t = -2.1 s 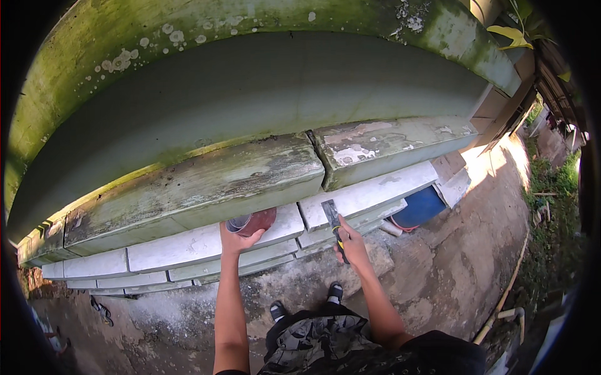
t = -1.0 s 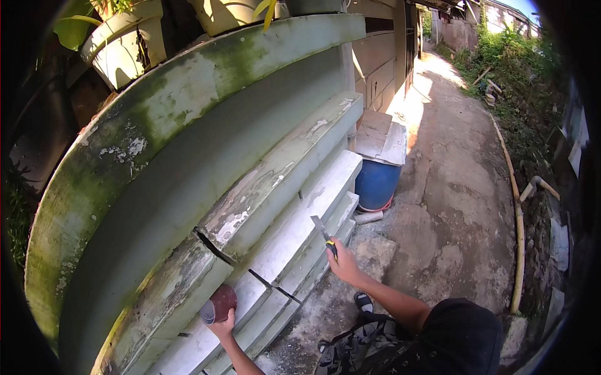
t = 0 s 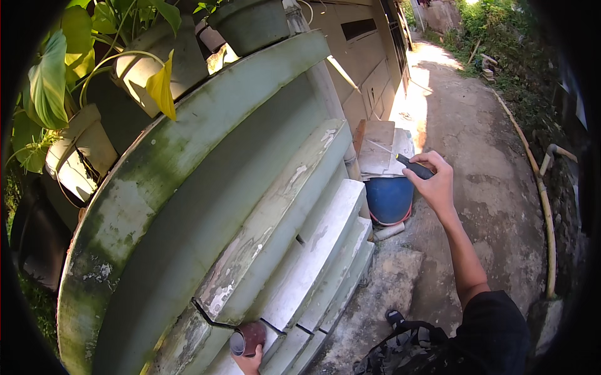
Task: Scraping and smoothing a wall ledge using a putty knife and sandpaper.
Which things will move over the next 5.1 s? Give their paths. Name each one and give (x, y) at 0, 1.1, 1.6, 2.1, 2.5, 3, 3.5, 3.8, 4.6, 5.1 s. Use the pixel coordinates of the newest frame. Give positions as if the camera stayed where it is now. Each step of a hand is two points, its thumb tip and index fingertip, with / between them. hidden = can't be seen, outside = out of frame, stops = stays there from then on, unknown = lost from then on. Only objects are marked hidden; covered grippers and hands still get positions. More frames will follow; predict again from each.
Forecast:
putty knife with black and yellow handle: (404, 160) (391, 116) (358, 112) (362, 104) (316, 143) (250, 304) (224, 319) (230, 329) (209, 337) (195, 334)
roll of reddish-brown sandpaper: (248, 338) (252, 343) (252, 343) (254, 346) (256, 342) (263, 340) (266, 332) (267, 335) stops
left hand: (261, 345)/(240, 335) (264, 345)/(244, 341) (263, 346)/(244, 341) (265, 348)/(248, 344) (267, 344)/(250, 342) (273, 341)/(256, 340) (273, 340)/(253, 333) (275, 339)/(254, 334) (275, 339)/(256, 334) (274, 338)/(250, 331)
right hand: (409, 173)/(413, 161) (417, 93)/(414, 116) (356, 90)/(362, 108) (348, 91)/(356, 108) (343, 154)/(334, 150) (251, 340)/(267, 319) (217, 354)/(240, 329) (222, 347)/(233, 337) (209, 354)/(222, 342) (202, 363)/(221, 351)

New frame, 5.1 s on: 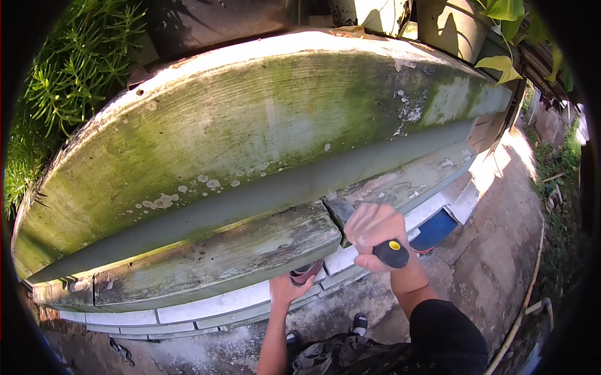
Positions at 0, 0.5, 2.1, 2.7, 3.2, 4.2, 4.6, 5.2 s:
putty knife with black and yellow handle: (374, 239) (373, 240) (402, 237) (409, 235) (406, 251) (390, 240) (371, 252) (407, 223)
right hand: (369, 277)/(392, 267) (354, 254)/(379, 254) (395, 269)/(410, 256) (389, 261)/(410, 254) (404, 287)/(415, 272) (368, 271)/(388, 256) (341, 287)/(370, 288) (373, 231)/(399, 236)

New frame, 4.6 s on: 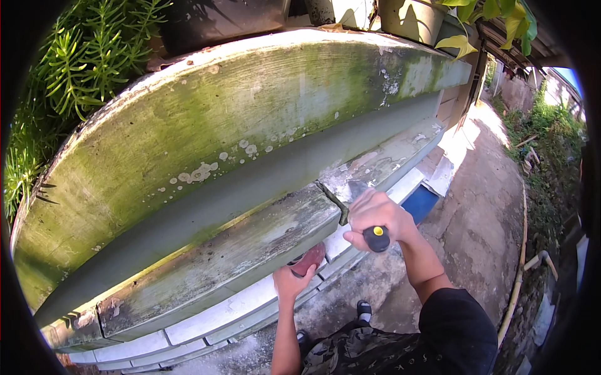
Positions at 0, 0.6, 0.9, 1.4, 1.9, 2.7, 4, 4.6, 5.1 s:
putty knife with black and yellow handle: (368, 217) (394, 185) (394, 194) (387, 185) (386, 170) (375, 183) (404, 204) (386, 193) (378, 189)
right hand: (349, 256)/(375, 250) (367, 196)/(388, 200) (357, 194)/(380, 199) (359, 186)/(382, 190) (357, 175)/(379, 183) (346, 201)/(371, 200) (448, 190)/(437, 203) (388, 168)/(396, 191) (374, 166)/(383, 188)

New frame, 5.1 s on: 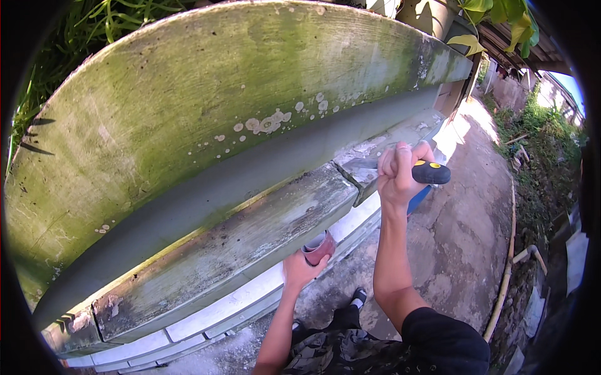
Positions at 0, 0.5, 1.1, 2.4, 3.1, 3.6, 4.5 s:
putty knife with black and yellow handle: (402, 169) (407, 172) (411, 197) (393, 143) (388, 136) (387, 139) (430, 160)
right hand: (399, 146)/(407, 168) (394, 146)/(401, 167) (422, 178)/(426, 201) (408, 98)/(402, 106) (392, 93)/(389, 104) (393, 96)/(390, 105) (409, 143)/(420, 143)

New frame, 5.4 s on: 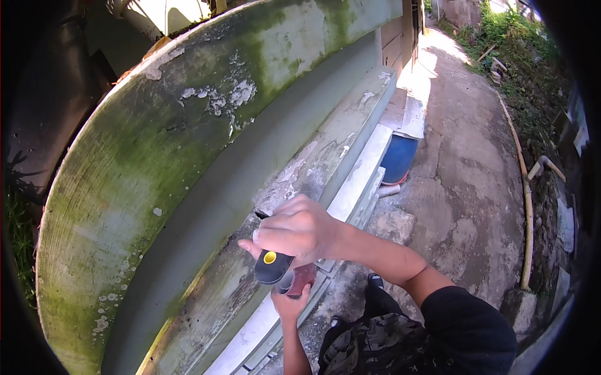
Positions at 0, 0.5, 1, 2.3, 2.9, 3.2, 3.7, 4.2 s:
putty knife with black and yellow handle: (275, 258) (291, 226) (329, 205) (309, 227) (268, 221) (272, 236) (283, 239) (316, 227)
roll of reddish-brown sandpaper: (299, 279) (318, 279) (319, 277) (324, 279) (324, 276) (319, 279) (315, 279) (313, 279)
left hand: (308, 287)/(290, 276) (319, 291)/(313, 269) (320, 290)/(316, 269) (324, 291)/(319, 268) (325, 291)/(319, 268) (325, 291)/(317, 271) (320, 290)/(312, 271) (317, 289)/(310, 271)
right hand: (251, 272)/(263, 264) (265, 234)/(295, 234) (272, 209)/(303, 218) (250, 204)/(282, 220) (239, 224)/(267, 235) (243, 228)/(272, 240) (260, 216)/(289, 232) (291, 205)/(317, 222)

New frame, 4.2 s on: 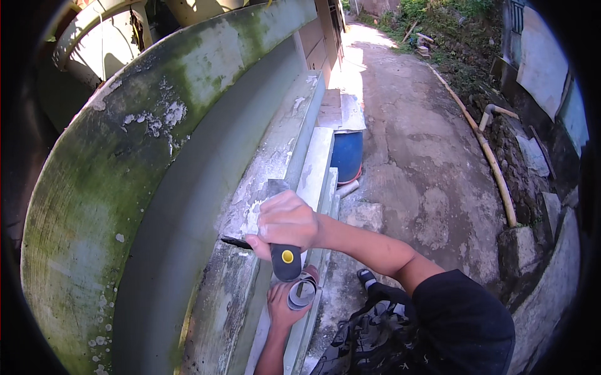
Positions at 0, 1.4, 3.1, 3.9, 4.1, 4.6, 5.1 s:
putty knife with black and yellow handle: (283, 234) (320, 139) (321, 91) (339, 86) (366, 143) (391, 150) (335, 79)
roll of reddish-brown sandpaper: (302, 291) (297, 295) (292, 296) (290, 314) (298, 312) (301, 305) (289, 303)
left hand: (310, 299)/(296, 284) (306, 308)/(292, 290) (278, 302)/(263, 290) (284, 322)/(271, 312) (297, 317)/(282, 307) (292, 308)/(285, 300) (300, 309)/(277, 309)
right hand: (252, 221)/(281, 230) (297, 142)/(316, 150) (304, 95)/(319, 99) (330, 83)/(336, 91) (358, 142)/(362, 149) (379, 146)/(386, 154) (335, 70)/(339, 85)

